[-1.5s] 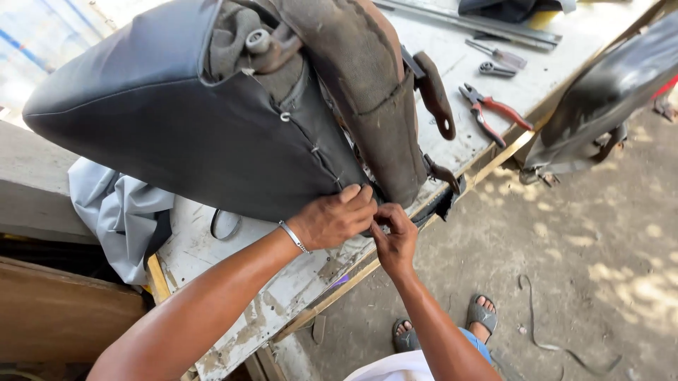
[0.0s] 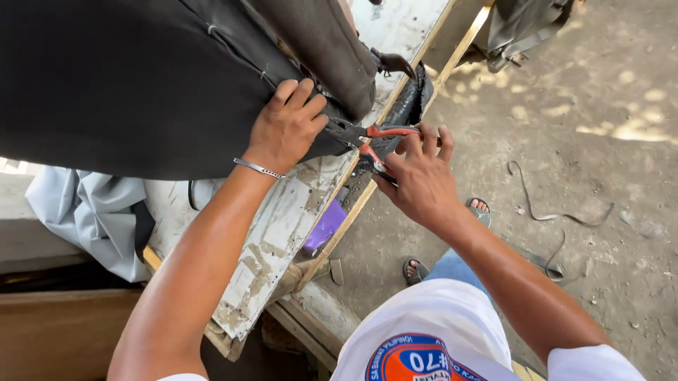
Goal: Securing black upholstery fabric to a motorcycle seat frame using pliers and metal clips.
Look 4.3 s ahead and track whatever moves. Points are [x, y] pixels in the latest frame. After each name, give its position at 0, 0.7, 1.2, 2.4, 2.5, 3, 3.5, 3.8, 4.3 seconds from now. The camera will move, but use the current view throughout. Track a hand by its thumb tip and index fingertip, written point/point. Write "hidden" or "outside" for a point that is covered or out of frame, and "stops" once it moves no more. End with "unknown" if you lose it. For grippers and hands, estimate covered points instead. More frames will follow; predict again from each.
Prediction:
red and black pliers: [369, 141] [362, 136] [362, 136] [356, 155] [355, 158] [344, 178] [353, 170] [360, 167] [369, 150]
right hand: [379, 178]/[394, 171] [370, 177]/[384, 166] [382, 174]/[393, 162] [354, 193]/[372, 190] [351, 194]/[368, 194] [366, 178]/[376, 209] [376, 166]/[383, 192] [379, 153]/[389, 177] [383, 135]/[400, 155]

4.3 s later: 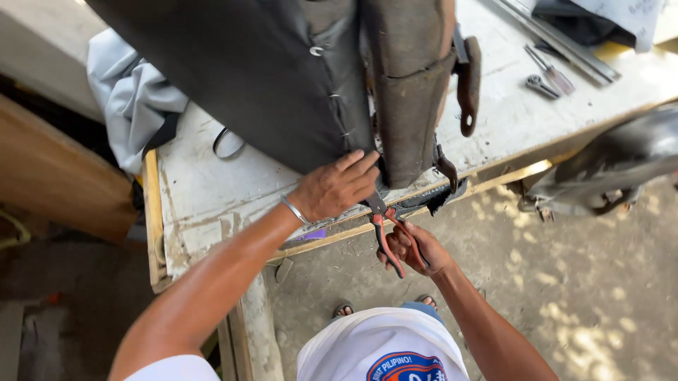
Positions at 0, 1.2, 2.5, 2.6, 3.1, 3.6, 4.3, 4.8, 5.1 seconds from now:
red and black pliers: [387, 221] [497, 144] [496, 127] stops
left hand: [370, 183]/[372, 179] [354, 155]/[341, 160] [432, 222]/[426, 210] [439, 256]/[423, 227] [357, 160]/[349, 176] [347, 279]/[347, 285] [360, 156]/[386, 139] [373, 159]/[371, 159] [372, 158]/[368, 161]
right hand: [405, 221]/[407, 245] [496, 121]/[497, 118] [502, 149]/[490, 154] [505, 178]/[494, 180] [499, 128]/[501, 125] [462, 111]/[465, 115] [408, 181]/[410, 172] [370, 171]/[372, 164] [362, 173]/[370, 167]

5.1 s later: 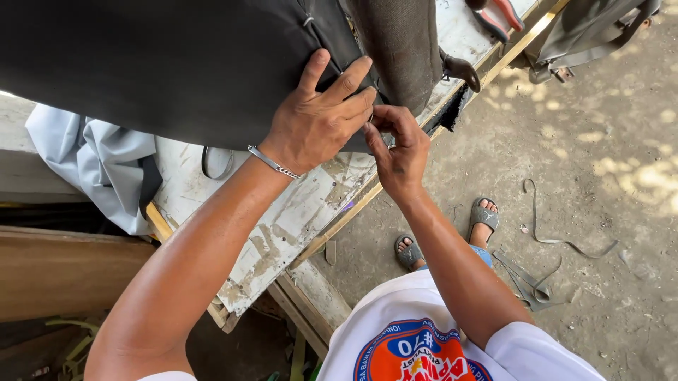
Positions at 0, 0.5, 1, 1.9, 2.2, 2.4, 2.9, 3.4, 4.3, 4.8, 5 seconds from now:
red and black pliers: [496, 15] [496, 15] [496, 15] [496, 15] [496, 15] [496, 15] [496, 15] [545, 72] [405, 143] stops
left hand: [370, 98]/[366, 104] [368, 100]/[369, 97] [368, 100]/[369, 99] [371, 101]/[374, 87] [365, 102]/[377, 89] [364, 104]/[374, 93] [363, 107]/[368, 93] [360, 105]/[369, 103] [358, 108]/[358, 112] [361, 91]/[366, 95] [362, 92]/[363, 97]
right hand: [366, 122]/[372, 111] [362, 118]/[371, 109] [362, 117]/[371, 110] [367, 113]/[376, 99] [366, 114]/[374, 104] [365, 114]/[375, 102] [487, 1]/outside [525, 102]/[547, 98] [401, 191]/[418, 182] [402, 183]/[423, 169] [403, 184]/[424, 165]

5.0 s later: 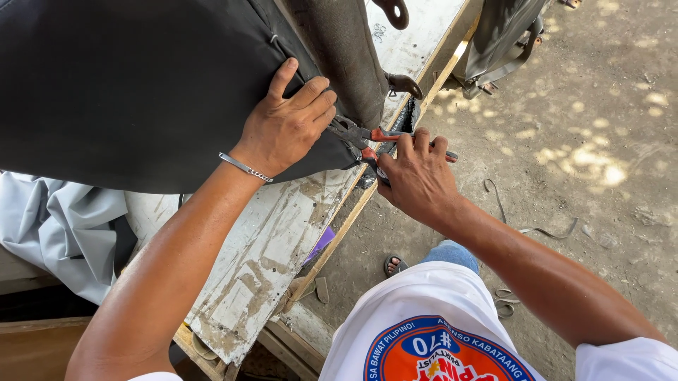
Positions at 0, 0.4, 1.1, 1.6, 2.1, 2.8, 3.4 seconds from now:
left hand: [327, 101]/[329, 107] [328, 102]/[329, 108] [329, 102]/[328, 110] [329, 104]/[328, 112] [329, 101]/[325, 113] [330, 108]/[327, 114] [324, 128]/[315, 130]
right hand: [379, 182]/[392, 161] [386, 179]/[396, 161] [384, 179]/[394, 157] [390, 171]/[398, 155] [387, 176]/[396, 155] [393, 168]/[405, 156] [384, 158]/[416, 169]

